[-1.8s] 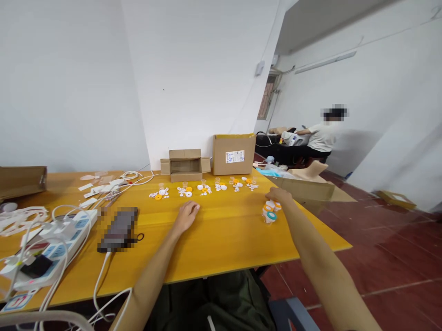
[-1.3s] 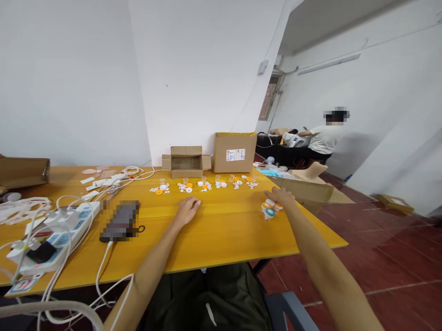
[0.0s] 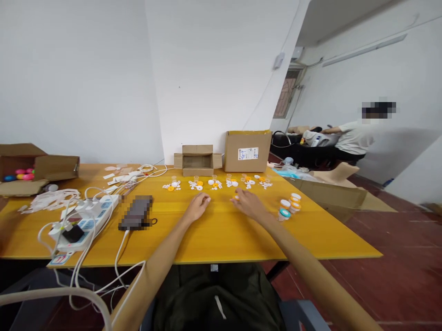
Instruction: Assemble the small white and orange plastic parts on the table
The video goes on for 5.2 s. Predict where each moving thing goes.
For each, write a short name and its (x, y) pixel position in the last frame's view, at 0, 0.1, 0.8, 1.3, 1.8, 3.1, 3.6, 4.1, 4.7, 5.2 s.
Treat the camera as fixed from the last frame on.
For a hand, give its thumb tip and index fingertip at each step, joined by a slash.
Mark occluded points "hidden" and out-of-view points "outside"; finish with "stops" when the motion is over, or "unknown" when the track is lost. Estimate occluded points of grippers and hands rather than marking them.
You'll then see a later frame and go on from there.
white and orange plastic toy top: (235, 198) (222, 199) (211, 200) stops
left hand: (210, 199)/(211, 201) (211, 199)/(212, 199) (208, 198)/(210, 197) (207, 195)/(208, 201) (210, 198)/(207, 199) (215, 207)/(208, 200) stops
right hand: (232, 200)/(233, 196) (220, 202)/(220, 198) (204, 204)/(209, 201) (205, 205)/(208, 201) (210, 195)/(210, 199) (207, 202)/(206, 196) (207, 202)/(206, 196) (208, 203)/(207, 197) stops

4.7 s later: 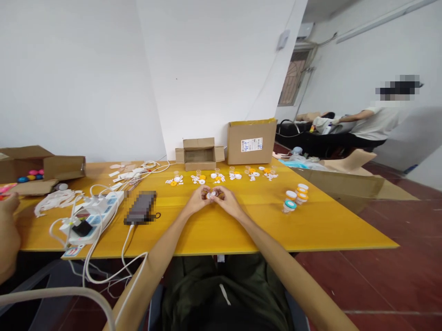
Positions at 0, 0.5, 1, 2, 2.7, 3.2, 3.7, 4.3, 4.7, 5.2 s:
left hand: (216, 201)/(210, 192) (216, 201)/(211, 193) (215, 202)/(212, 194) (215, 202)/(212, 196) (213, 206)/(216, 201) (215, 196)/(214, 197) (205, 196)/(212, 193) (199, 194)/(203, 192) (198, 192)/(201, 191) (183, 189)/(186, 186)
right hand: (209, 197)/(209, 193) (207, 197)/(209, 194) (208, 198)/(209, 193) (210, 197)/(204, 193) (218, 196)/(214, 189) (215, 190)/(215, 187) (206, 198)/(205, 195) (203, 203)/(202, 197) stops

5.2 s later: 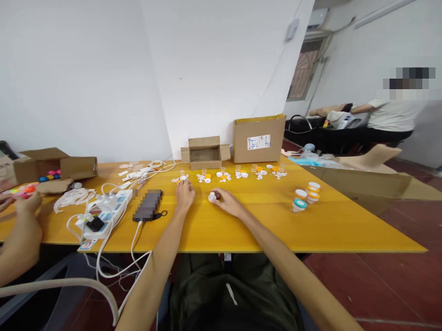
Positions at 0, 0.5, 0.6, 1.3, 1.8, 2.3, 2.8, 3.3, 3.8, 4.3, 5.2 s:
left hand: (189, 187)/(192, 185) (184, 187)/(186, 183) (184, 187)/(187, 183) (214, 192)/(215, 194) stops

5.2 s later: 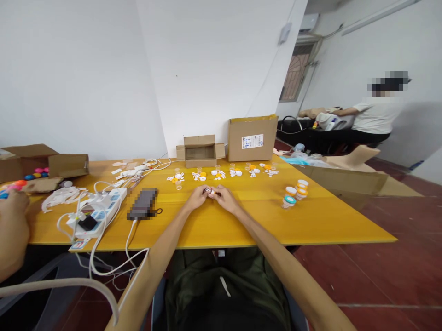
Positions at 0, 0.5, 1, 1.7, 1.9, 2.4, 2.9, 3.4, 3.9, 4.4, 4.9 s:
white and orange plastic toy top: (211, 192) (214, 191) (221, 190) (213, 190) (214, 190) (214, 190) (214, 190) (214, 189) (215, 191) (213, 189) (212, 189)
left hand: (210, 192)/(212, 194) (209, 189)/(209, 189) (210, 189)/(208, 188) (216, 194)/(215, 190) (215, 194)/(215, 190) (216, 195)/(214, 193) (216, 195)/(215, 192) (206, 192)/(209, 193) (198, 190)/(203, 190) (212, 189)/(212, 189) (214, 191)/(211, 189)
right hand: (208, 195)/(206, 197) (211, 193)/(207, 190) (219, 191)/(215, 190) (211, 188)/(210, 194) (213, 187)/(212, 194) (213, 187)/(213, 197) (213, 186)/(214, 198) (213, 185)/(214, 196) (210, 190)/(210, 194) (211, 190)/(207, 192) (211, 188)/(210, 194)

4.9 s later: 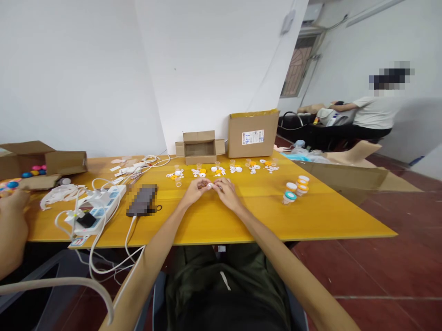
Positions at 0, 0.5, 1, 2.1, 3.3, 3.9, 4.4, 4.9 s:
left hand: (213, 187)/(211, 185) (215, 190)/(212, 187) (215, 190)/(213, 188) (211, 186)/(211, 185) (201, 187)/(206, 185) (201, 188)/(207, 189) (198, 188)/(205, 189) (202, 188)/(208, 189)

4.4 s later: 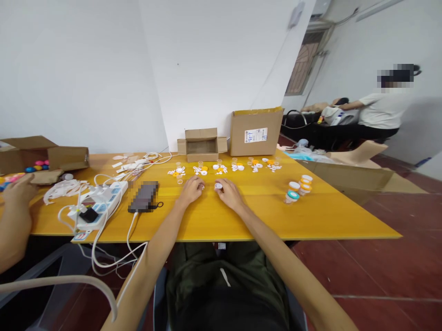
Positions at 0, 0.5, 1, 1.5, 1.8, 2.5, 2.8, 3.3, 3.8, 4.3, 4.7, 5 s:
left hand: (199, 185)/(206, 187) (203, 186)/(209, 187) (213, 194)/(213, 189) (213, 192)/(212, 190) (214, 192)/(212, 190) (214, 192)/(212, 190) (212, 192)/(212, 190) (210, 193)/(212, 190) (213, 194)/(213, 191) stops

